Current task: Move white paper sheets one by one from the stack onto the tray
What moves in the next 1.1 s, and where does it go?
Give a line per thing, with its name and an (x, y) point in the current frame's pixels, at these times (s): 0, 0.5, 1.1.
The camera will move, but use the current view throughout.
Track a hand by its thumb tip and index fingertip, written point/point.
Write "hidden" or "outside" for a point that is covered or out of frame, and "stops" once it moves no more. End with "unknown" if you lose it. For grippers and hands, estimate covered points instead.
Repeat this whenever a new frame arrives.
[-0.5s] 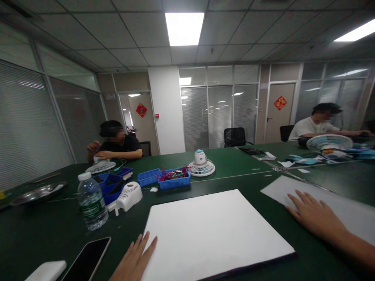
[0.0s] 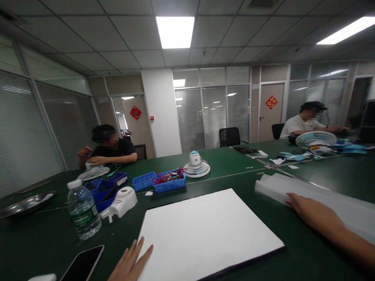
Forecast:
translucent white sheet: (319, 205) (248, 217) (205, 232)
right hand: (293, 198)/(290, 197) (213, 221)/(208, 212) outside/(167, 256)

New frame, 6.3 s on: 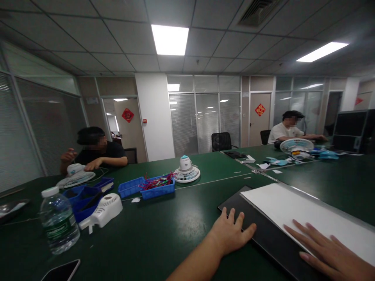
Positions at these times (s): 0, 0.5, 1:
black flat tray panel: (272, 234) (227, 238) (182, 243)
translucent white sheet: (316, 220) (296, 220) (271, 220)

